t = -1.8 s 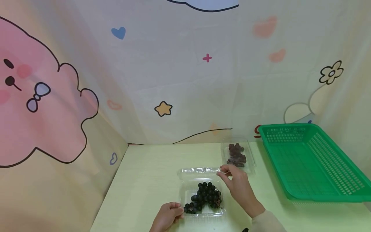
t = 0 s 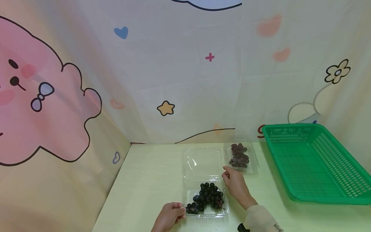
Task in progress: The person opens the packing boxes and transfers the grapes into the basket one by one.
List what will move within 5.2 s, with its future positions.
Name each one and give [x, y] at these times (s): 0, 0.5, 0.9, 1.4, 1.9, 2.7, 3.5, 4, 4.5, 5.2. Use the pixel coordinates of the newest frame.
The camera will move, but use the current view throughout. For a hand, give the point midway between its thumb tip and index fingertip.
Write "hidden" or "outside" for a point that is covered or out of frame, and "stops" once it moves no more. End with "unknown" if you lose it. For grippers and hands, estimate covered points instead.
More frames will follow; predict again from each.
left hand: [188, 202] [188, 202] [188, 202] [187, 202] [185, 197] [183, 182] stops
right hand: [222, 167] [222, 168] [221, 170] [220, 171] [221, 171] [220, 171] [220, 170] [221, 171] [220, 175] [218, 189]

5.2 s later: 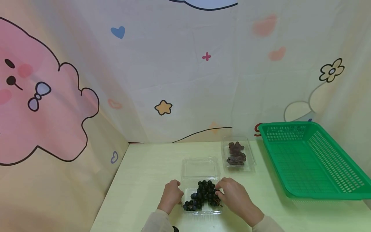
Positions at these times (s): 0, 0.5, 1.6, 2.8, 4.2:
right hand: [216, 187] [216, 194] [222, 193] [215, 190] [211, 191]

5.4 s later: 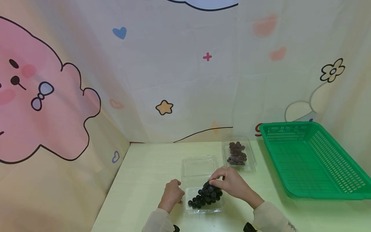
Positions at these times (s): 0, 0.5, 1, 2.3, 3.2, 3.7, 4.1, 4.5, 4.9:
bunch of black grapes: [208, 195] [208, 186] [209, 182] [210, 171] [218, 167] [230, 165] [242, 163] [253, 162] [264, 160]
right hand: [209, 178] [208, 171] [209, 167] [209, 154] [218, 151] [230, 148] [243, 146] [254, 144] [265, 143]

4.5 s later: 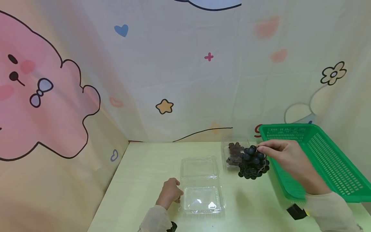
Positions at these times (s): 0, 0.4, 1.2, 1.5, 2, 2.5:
bunch of black grapes: [253, 162] [264, 162] [283, 160] [291, 160] [304, 159] [316, 161]
right hand: [255, 145] [266, 144] [286, 142] [293, 142] [306, 141] [319, 142]

